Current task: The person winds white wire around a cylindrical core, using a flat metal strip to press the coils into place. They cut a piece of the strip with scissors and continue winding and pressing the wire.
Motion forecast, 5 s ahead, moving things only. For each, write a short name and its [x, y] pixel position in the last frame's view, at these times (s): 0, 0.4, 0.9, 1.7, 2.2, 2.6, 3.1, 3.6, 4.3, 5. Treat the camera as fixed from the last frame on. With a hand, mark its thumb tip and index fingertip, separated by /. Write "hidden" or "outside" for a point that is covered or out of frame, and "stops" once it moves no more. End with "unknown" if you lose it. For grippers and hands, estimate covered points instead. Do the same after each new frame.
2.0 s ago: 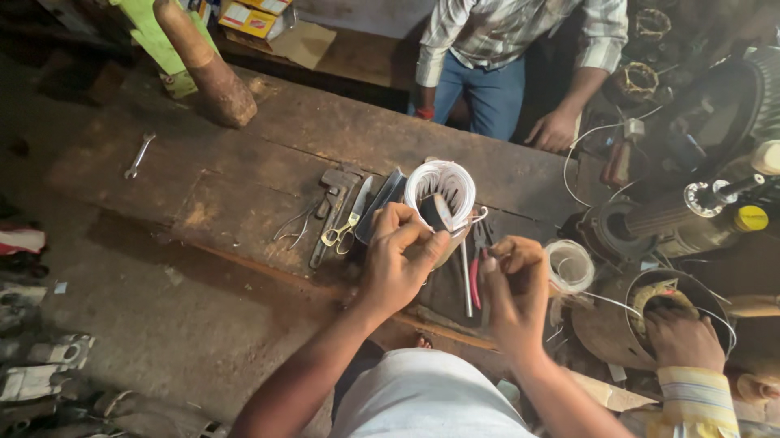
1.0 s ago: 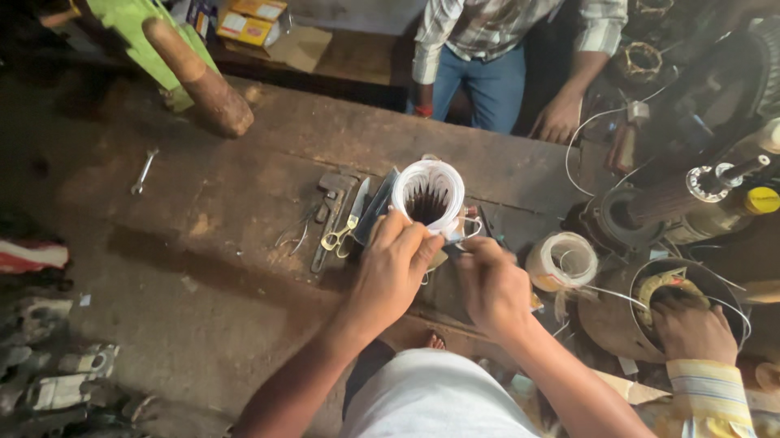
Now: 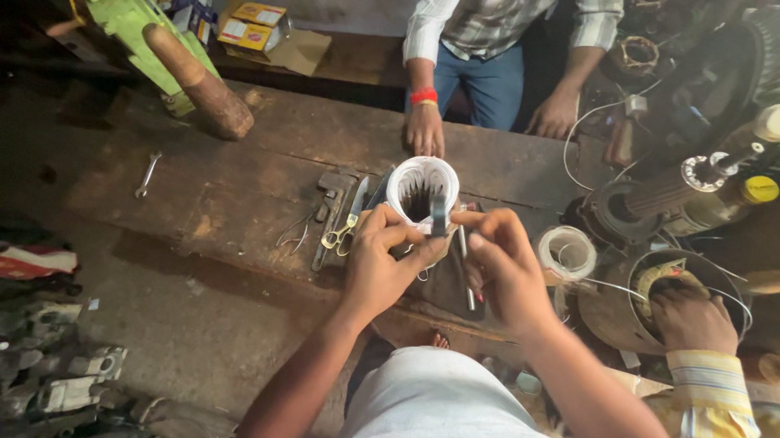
black electrical tape roll: [439, 215] [448, 243] [433, 221] [441, 229] [438, 219] [449, 249] [460, 263] [475, 307] [455, 288] [446, 243]
left hand: [435, 242]/[422, 239] [429, 235]/[421, 232] [441, 232]/[430, 241] [438, 237]/[427, 234] [436, 241]/[428, 226] [442, 235]/[435, 235] [446, 249]/[446, 239] [450, 254]/[438, 250] [435, 286]/[430, 276] [404, 237]/[406, 236]
right hand: [477, 239]/[486, 230] [467, 248]/[482, 240] [451, 262]/[463, 256] [453, 255]/[468, 242] [478, 242]/[472, 227] [458, 252]/[443, 246] [444, 278]/[444, 250] [459, 340]/[448, 305] [440, 324]/[458, 301] [464, 259]/[455, 263]

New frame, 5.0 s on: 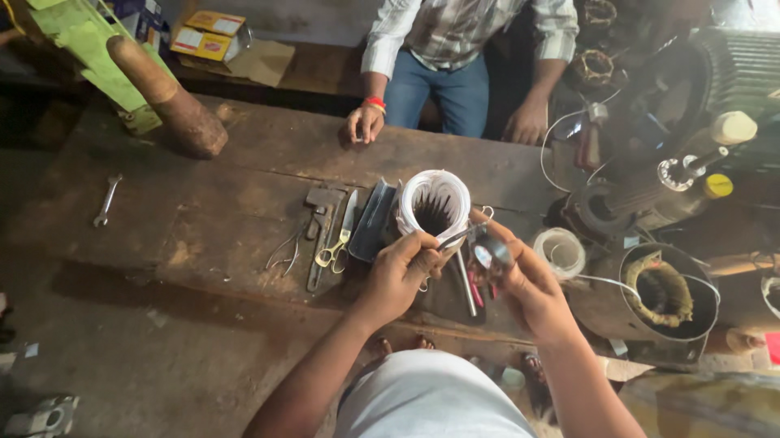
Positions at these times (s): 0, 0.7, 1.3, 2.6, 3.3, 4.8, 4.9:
black electrical tape roll: [490, 252] [447, 240] [440, 248] [427, 226] [426, 214] [433, 216] [449, 242]
left hand: [441, 249]/[439, 247] [421, 246]/[420, 222] [421, 247]/[423, 231] [427, 243]/[425, 246] [432, 228]/[422, 233] [435, 230]/[427, 236] [436, 238]/[428, 236]
right hand: [513, 266]/[499, 270] [444, 260]/[452, 244] [441, 276]/[449, 260] [443, 262]/[458, 260] [462, 254]/[473, 252] [445, 264]/[458, 256] [454, 263]/[460, 259]

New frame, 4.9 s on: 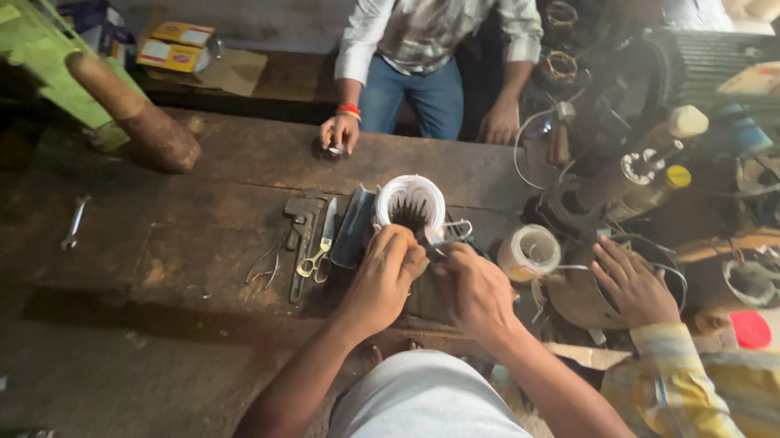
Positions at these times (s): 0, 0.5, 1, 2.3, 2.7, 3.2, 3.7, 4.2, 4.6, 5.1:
black electrical tape roll: [435, 252] [431, 238] [461, 232] [454, 240] [469, 249] [471, 271] [458, 245] [455, 229] [467, 255] [459, 244]
cylindrical stator with white windings: [409, 213] [419, 227] [426, 224] [426, 219] [426, 226] [430, 224] stops
left hand: [422, 248]/[414, 247] [433, 243]/[423, 250] [449, 254]/[432, 255] [448, 250]/[432, 259] [452, 270]/[443, 261] [451, 260]/[436, 257] [452, 251]/[438, 257] [447, 250]/[430, 254] [441, 251]/[427, 250] [453, 248]/[438, 249]
right hand: [440, 272]/[446, 268] [462, 278]/[465, 259] [491, 261]/[490, 248] [446, 289]/[454, 277] [493, 257]/[490, 248] [471, 274]/[486, 267] [456, 281]/[465, 272] [485, 248]/[486, 240] [475, 254]/[486, 247] [450, 282]/[439, 269]

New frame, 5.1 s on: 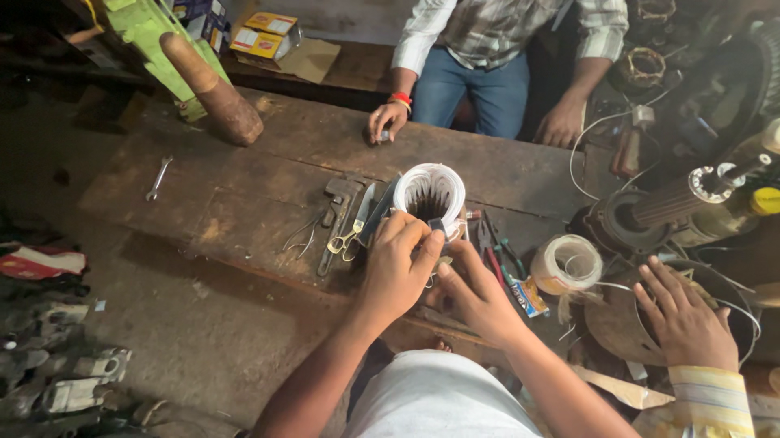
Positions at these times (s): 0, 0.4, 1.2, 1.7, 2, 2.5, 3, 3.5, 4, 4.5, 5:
black electrical tape roll: [438, 229] [455, 273] [491, 298] [488, 272] [486, 267] [482, 258] [479, 249] stops
cylindrical stator with white windings: [429, 206] [430, 212] [430, 228] [417, 215] [417, 215] [413, 191] [394, 194] [394, 194] [394, 194] [389, 191] [402, 197]
left hand: [441, 235]/[430, 235] [460, 250]/[439, 248] [460, 279]/[447, 269] [384, 274]/[377, 245] [394, 233]/[407, 218] [410, 204]/[418, 184] [385, 175]/[396, 161] [443, 137]/[448, 127] [419, 116]/[432, 104] [387, 119]/[404, 116] [415, 128]/[404, 125]
right hand: [445, 273]/[438, 259] [465, 269]/[448, 251] [487, 310]/[479, 295] [491, 260]/[490, 242] [466, 247]/[454, 227] [449, 248]/[449, 232] [445, 149]/[448, 140] [420, 188]/[478, 157] [412, 167]/[438, 138] [413, 172]/[416, 143] [429, 177]/[434, 156]

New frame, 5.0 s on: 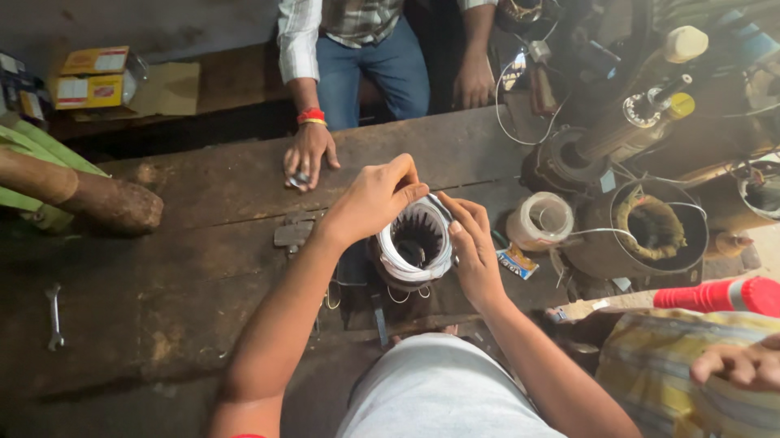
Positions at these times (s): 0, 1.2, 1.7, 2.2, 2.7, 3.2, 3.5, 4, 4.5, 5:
cylindrical stator with white windings: [414, 241] [416, 238] [416, 247] [424, 247] [422, 243] [421, 240] [426, 241] [423, 236] [426, 245] [432, 238]
left hand: [427, 188]/[410, 186] [439, 195]/[435, 184] [426, 207]/[422, 197] [423, 203]/[430, 195] [423, 203]/[420, 196] [430, 197]/[414, 188] [431, 191]/[431, 190] [427, 209]/[420, 194] [438, 282]/[403, 254] [358, 342]/[336, 329]
right hand: [454, 226]/[443, 199] [459, 232]/[452, 204] [458, 262]/[449, 210] [463, 266]/[457, 212] [455, 266]/[453, 210] [442, 252]/[456, 203] [447, 250]/[462, 203] [442, 251]/[456, 199] [504, 186]/[467, 168] [516, 233]/[522, 217]

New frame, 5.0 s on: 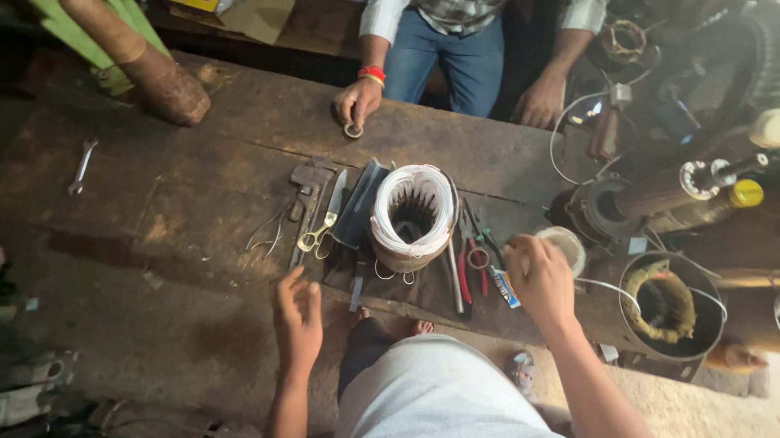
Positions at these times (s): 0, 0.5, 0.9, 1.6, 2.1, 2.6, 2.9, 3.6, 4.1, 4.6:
spool of white binding ribbon: [562, 251] [529, 211] [534, 218] stops
length of white binding ribbon: hidden hidden [549, 254] [483, 317] [492, 328] [502, 341] [491, 314] [477, 264] [372, 250] [389, 279]
left hand: [315, 288]/[301, 269] [430, 309]/[436, 295] [429, 312]/[436, 301] [279, 305]/[281, 307] [461, 341]/[454, 333] [471, 342]/[465, 330] [420, 325]/[417, 316] [352, 266]/[353, 258] [406, 297]/[406, 288] [374, 283]/[379, 269]
right hand: [509, 250]/[523, 238] [514, 237]/[525, 222] [546, 270]/[558, 265] [774, 265]/[749, 259] [506, 341]/[500, 300] [522, 346]/[510, 297] [564, 315]/[562, 310] [607, 291]/[606, 276] [414, 311]/[418, 265] [377, 293]/[381, 248]

